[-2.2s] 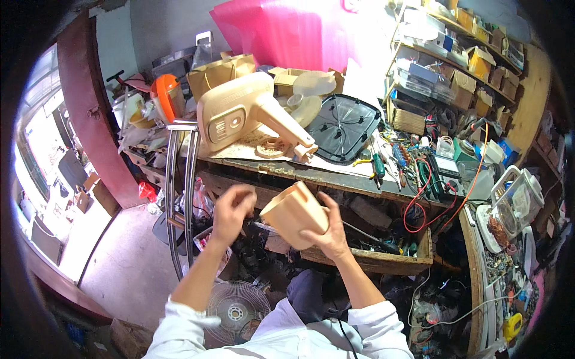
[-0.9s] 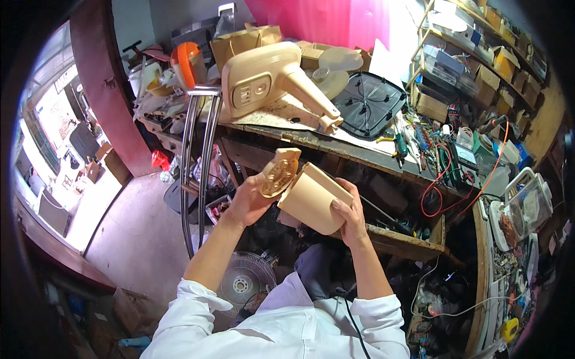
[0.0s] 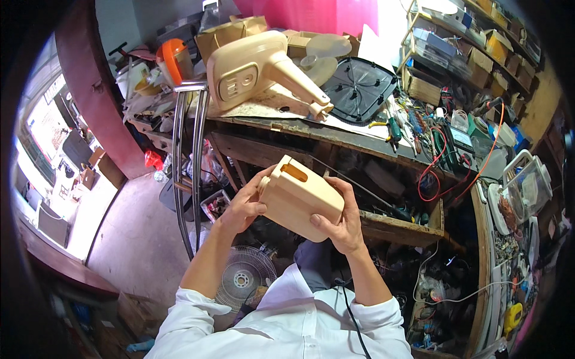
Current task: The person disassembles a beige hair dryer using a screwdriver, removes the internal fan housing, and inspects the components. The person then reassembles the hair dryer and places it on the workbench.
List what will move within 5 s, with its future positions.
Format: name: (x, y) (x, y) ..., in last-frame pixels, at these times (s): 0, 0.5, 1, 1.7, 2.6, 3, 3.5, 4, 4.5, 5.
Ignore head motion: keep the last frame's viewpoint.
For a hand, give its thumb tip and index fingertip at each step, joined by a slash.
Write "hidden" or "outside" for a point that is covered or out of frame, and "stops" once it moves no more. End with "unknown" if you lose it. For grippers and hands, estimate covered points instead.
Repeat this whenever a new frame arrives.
beige plastic motor housing: (303, 199) (285, 217) (281, 227) (282, 233) (277, 233) (291, 204) (318, 198) (314, 199) (311, 198) (309, 196)
round beige vented cover: (269, 182) (253, 196) (250, 206) (256, 210) (251, 211) (274, 174) (303, 169) (302, 171) (298, 171) (295, 169)
left hand: (267, 210)/(277, 165) (261, 220)/(275, 174) (250, 235)/(275, 194) (253, 240)/(281, 202) (236, 250)/(275, 180) (260, 216)/(273, 178) (298, 192)/(293, 175) (292, 193)/(292, 175) (287, 195)/(288, 174) (282, 193)/(284, 173)
right hand: (311, 219)/(327, 179) (292, 244)/(306, 197) (290, 257)/(301, 210) (290, 264)/(304, 217) (280, 267)/(299, 223) (290, 234)/(306, 211) (314, 221)/(312, 215) (312, 224)/(311, 215) (311, 224)/(307, 215) (308, 223)/(304, 213)

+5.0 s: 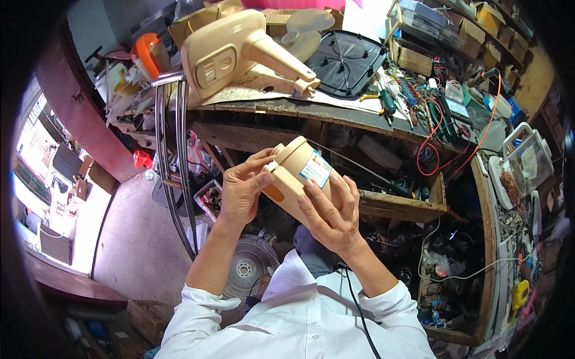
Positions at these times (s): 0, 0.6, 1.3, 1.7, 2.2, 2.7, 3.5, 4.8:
beige plastic motor housing: (302, 180) (309, 180) (328, 174) (330, 179) (337, 182) (338, 182) (315, 183) (289, 199)
round beige vented cover: (284, 153) (287, 152) (309, 155) (314, 155) (328, 155) (332, 143) (301, 164) (307, 229)
left hand: (273, 180)/(273, 158) (286, 199)/(287, 154) (316, 176)/(318, 140) (324, 178)/(326, 141) (329, 180)/(325, 139) (322, 180)/(321, 142) (268, 169)/(306, 162) (289, 245)/(253, 170)
right hand: (304, 209)/(298, 199) (312, 208)/(326, 175) (328, 191)/(328, 159) (330, 186)/(331, 164) (342, 180)/(348, 156) (366, 165)/(368, 142) (340, 185)/(356, 142) (319, 214)/(294, 164)

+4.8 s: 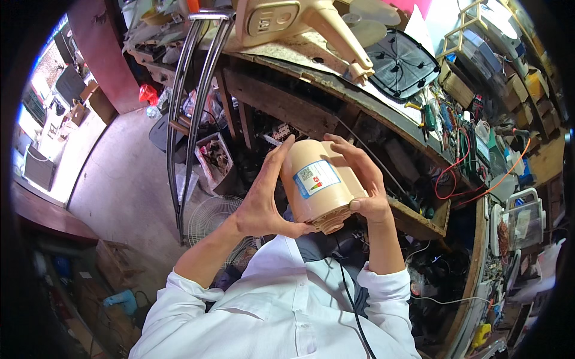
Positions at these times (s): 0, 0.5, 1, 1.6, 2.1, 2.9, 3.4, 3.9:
beige plastic motor housing: (320, 182) (313, 186) (308, 181) (282, 196) (264, 191) (230, 144) (211, 122) (212, 106)
round beige vented cover: (331, 218) (322, 229) (320, 212) (294, 207) (263, 180) (224, 132) (206, 110) hidden
left hand: (305, 230)/(289, 139) (302, 235)/(289, 144) (300, 229)/(279, 145) (278, 214)/(256, 169) (239, 182)/(251, 183) (217, 135)/(232, 136) (202, 109)/(213, 106) (236, 128)/(236, 129)
right hand: (350, 207)/(333, 146) (331, 226)/(326, 163) (330, 192)/(322, 148) (300, 181)/(290, 164) (288, 170)/(290, 159) (320, 148)/(323, 145) stops

